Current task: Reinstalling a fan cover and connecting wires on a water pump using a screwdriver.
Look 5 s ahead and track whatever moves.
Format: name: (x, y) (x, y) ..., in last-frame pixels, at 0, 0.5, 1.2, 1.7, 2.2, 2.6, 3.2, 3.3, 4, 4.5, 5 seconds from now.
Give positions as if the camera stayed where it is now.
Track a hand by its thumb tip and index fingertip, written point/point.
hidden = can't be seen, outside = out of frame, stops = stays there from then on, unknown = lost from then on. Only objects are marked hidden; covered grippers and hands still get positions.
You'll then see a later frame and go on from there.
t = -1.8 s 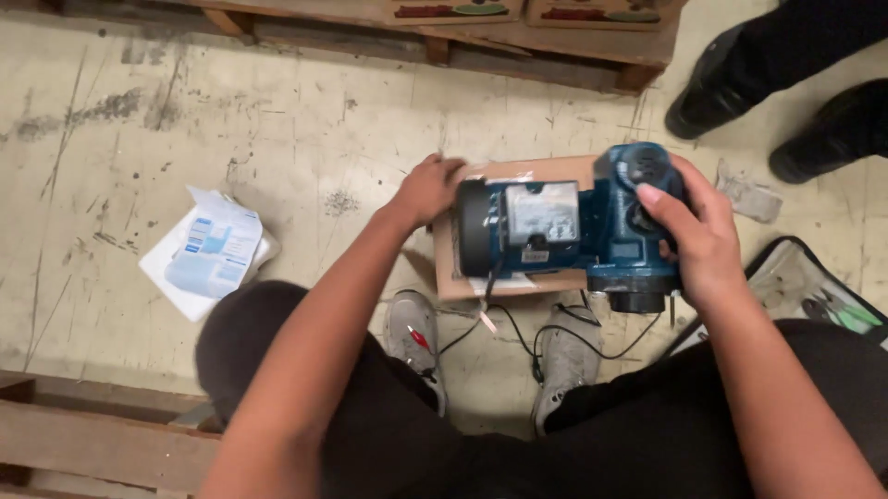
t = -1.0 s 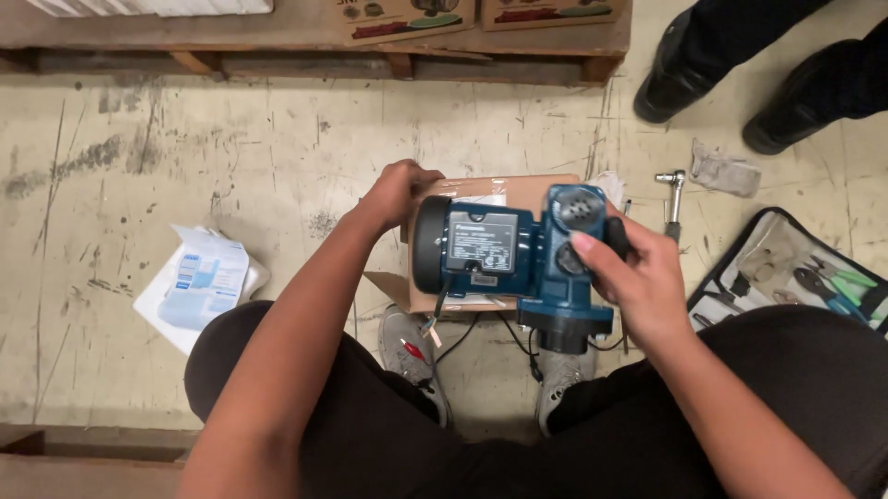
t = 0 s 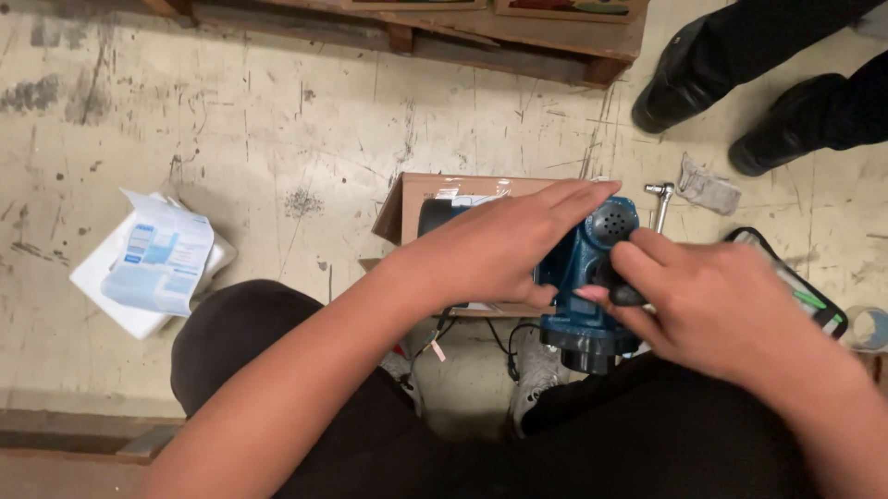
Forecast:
blue water pump: (555, 263) (546, 270) (541, 249) stops
long black-handled screwdriver: (617, 281) (848, 280) (674, 257) (661, 234) (654, 222) (646, 214) (634, 204) (630, 201) (643, 229) (633, 209) (622, 207)
black ridged pump cap: (602, 273) (602, 273) (602, 273) (598, 264) (597, 259) stops
left hand: (553, 302)/(613, 184) (589, 312)/(626, 249) (568, 295)/(531, 300) (577, 288)/(542, 295) (581, 292)/(546, 296) (591, 296)/(553, 299) (600, 307)/(562, 299) (597, 307)/(562, 300) (580, 299)/(554, 289) (588, 310)/(551, 301) (594, 333)/(549, 300)
right hand: (591, 298)/(638, 277) (882, 280)/(885, 250) (692, 279)/(683, 245) (674, 232)/(667, 219) (671, 216)/(655, 198) (669, 192)/(646, 192) (651, 184)/(626, 181) (657, 172)/(619, 177) (674, 211)/(662, 212) (673, 180)/(634, 187) (675, 165)/(632, 174)

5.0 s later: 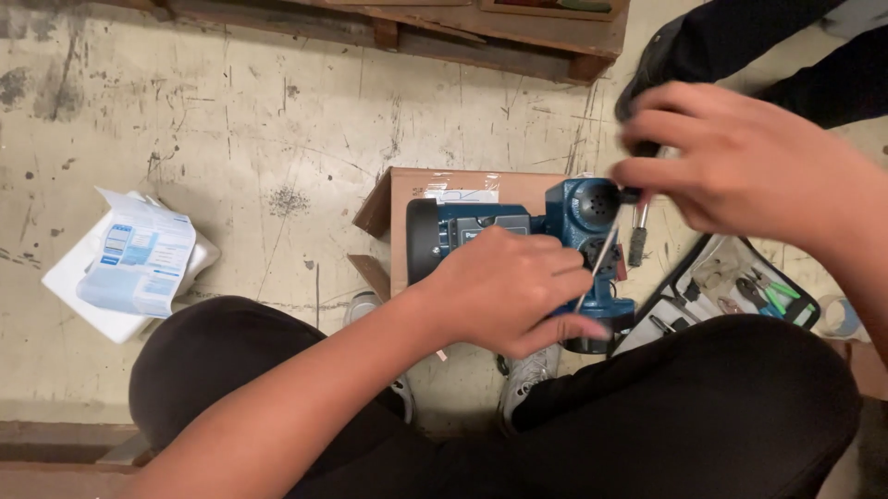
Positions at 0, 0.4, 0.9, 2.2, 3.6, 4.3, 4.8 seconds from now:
blue water pump: (534, 243) (534, 243) (550, 274) (546, 281) (539, 261) (565, 282) (568, 287)
long black-handled screwdriver: (623, 208) (609, 374) (558, 336) (633, 340) (557, 207) (804, 190) (748, 236)
black ridged pump cap: (601, 255) (605, 265) (605, 272) (617, 273) (593, 276) (603, 268) (611, 262)
left hand: (603, 333)/(554, 301) (572, 228)/(572, 221) (590, 252)/(636, 238) (554, 245)/(588, 257) (578, 288)/(617, 295) (621, 296)/(642, 247) (609, 284)/(636, 248)
right hand: (674, 166)/(632, 175) (590, 391)/(543, 429) (562, 336)/(516, 353) (628, 345)/(648, 415) (533, 166)/(524, 176) (837, 195)/(813, 158) (766, 254)/(752, 232)

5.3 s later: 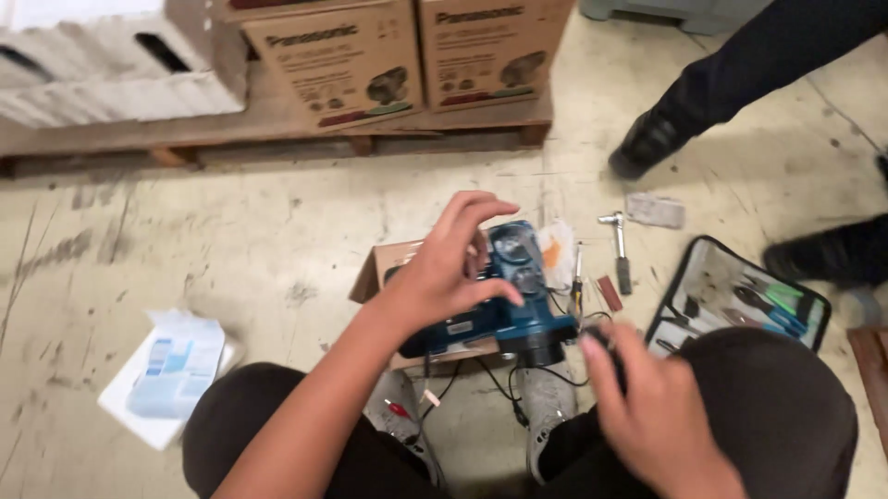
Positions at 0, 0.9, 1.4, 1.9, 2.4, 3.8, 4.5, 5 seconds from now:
long black-handled screwdriver: (586, 334) (583, 305) (567, 236) (552, 231) (586, 283) (562, 357) (600, 319) (587, 241)
black ridged pump cap: (527, 284) (532, 281) (531, 278) (536, 275) (531, 277) (545, 284) (554, 275) (558, 275)
left hand: (521, 304)/(516, 211) (508, 279)/(508, 277) (525, 287)/(501, 291) (446, 220)/(456, 236) (505, 264)/(497, 266) (418, 213)/(440, 240) (426, 217)/(443, 241) (416, 221)/(434, 245)
right hand: (588, 354)/(593, 333) (593, 328)/(594, 304) (591, 223)/(573, 230) (591, 190)/(542, 200) (608, 295)/(594, 271) (554, 382)/(562, 388) (596, 349)/(631, 334) (646, 226)/(590, 217)

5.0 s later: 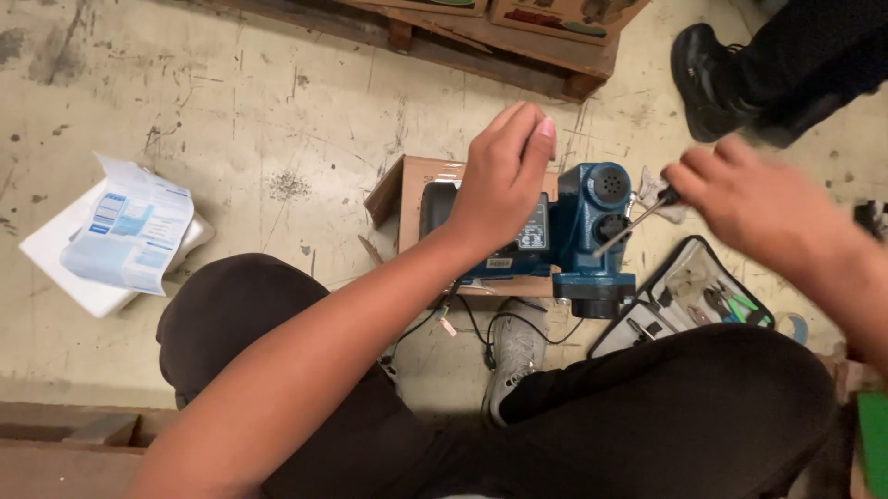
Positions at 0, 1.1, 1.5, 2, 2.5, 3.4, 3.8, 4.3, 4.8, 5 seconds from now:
blue water pump: (541, 229) (541, 229) (541, 229) (541, 229) (541, 229) (570, 244) (572, 239) (574, 249) (588, 244) (613, 230)
long black-handled screwdriver: (660, 204) (653, 208) (607, 188) (665, 307) (652, 282) (781, 186) (709, 298) (685, 325) (674, 317) (687, 303)
left hand: (549, 123)/(547, 159) (559, 132)/(569, 141) (552, 117)/(560, 128) (549, 125)/(561, 140) (545, 127)/(558, 139) (631, 254)/(644, 210) (628, 261)/(641, 211) (613, 263)/(615, 226) (620, 269)/(618, 222) (634, 260)/(654, 219)
right hand: (733, 203)/(673, 180) (696, 194)/(652, 188) (617, 134)/(607, 161) (664, 331)/(677, 307) (660, 303)/(676, 296) (796, 201)/(785, 182) (712, 312)/(705, 291) (706, 340)/(689, 322) (692, 321)/(671, 314) (699, 307)/(695, 300)

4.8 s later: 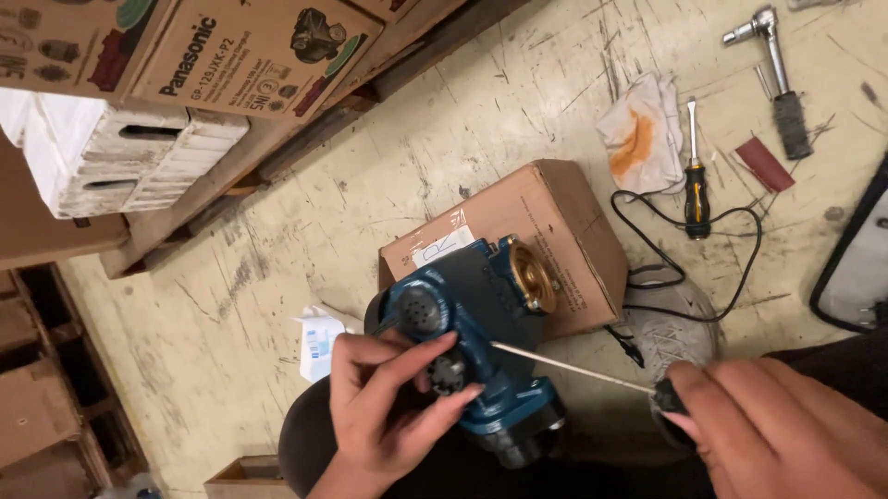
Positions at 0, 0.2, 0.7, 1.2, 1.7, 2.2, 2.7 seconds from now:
blue water pump: (465, 340) (446, 341) (363, 387) (279, 459) stops
long black-handled screwdriver: (655, 392) (664, 368) (625, 383) (504, 427) (505, 413) (434, 253) (501, 307)
black ridged pump cap: (448, 371) (448, 371) (448, 371) (448, 371) (435, 354) (446, 356) (451, 341)
left hand: (475, 389)/(439, 335) (447, 403)/(441, 340) (427, 412)/(399, 351) (356, 388)/(368, 367) (368, 337)/(382, 364) (422, 424)/(409, 432) (390, 380)/(388, 382)
right hand: (678, 404)/(672, 373) (683, 377)/(692, 349) (642, 417)/(622, 348) (530, 460)/(489, 416) (525, 439)/(489, 391) (449, 201)/(405, 248) (577, 291)/(468, 299)

